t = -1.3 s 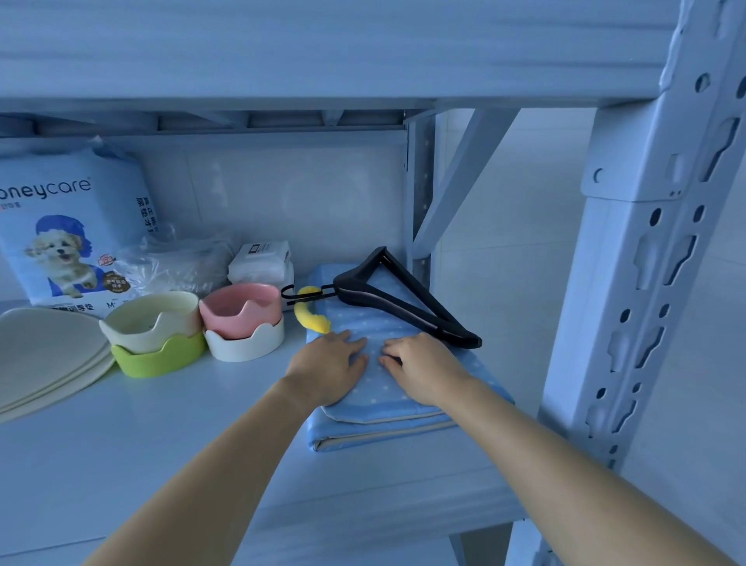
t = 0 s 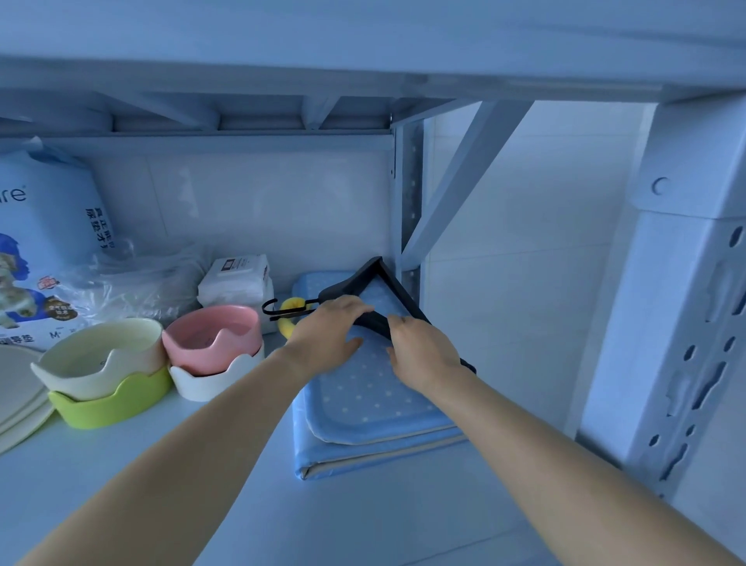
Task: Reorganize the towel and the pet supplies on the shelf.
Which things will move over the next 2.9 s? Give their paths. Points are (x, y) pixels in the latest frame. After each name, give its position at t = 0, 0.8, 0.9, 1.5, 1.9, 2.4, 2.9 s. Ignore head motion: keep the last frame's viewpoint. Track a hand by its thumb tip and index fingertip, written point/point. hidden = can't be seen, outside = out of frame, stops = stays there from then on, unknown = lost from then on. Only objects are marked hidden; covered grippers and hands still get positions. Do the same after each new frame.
left hand: (364, 335)/(373, 302) (355, 316)/(373, 310) (359, 315)/(373, 314) (365, 321)/(369, 315) (359, 321)/(366, 316) (357, 322)/(370, 299) (356, 317)/(373, 307)
right hand: (396, 344)/(391, 327) (400, 340)/(400, 339) (401, 339)/(403, 339) (402, 338)/(403, 339) (390, 336)/(403, 323) (398, 341)/(400, 327) (394, 339)/(406, 337)

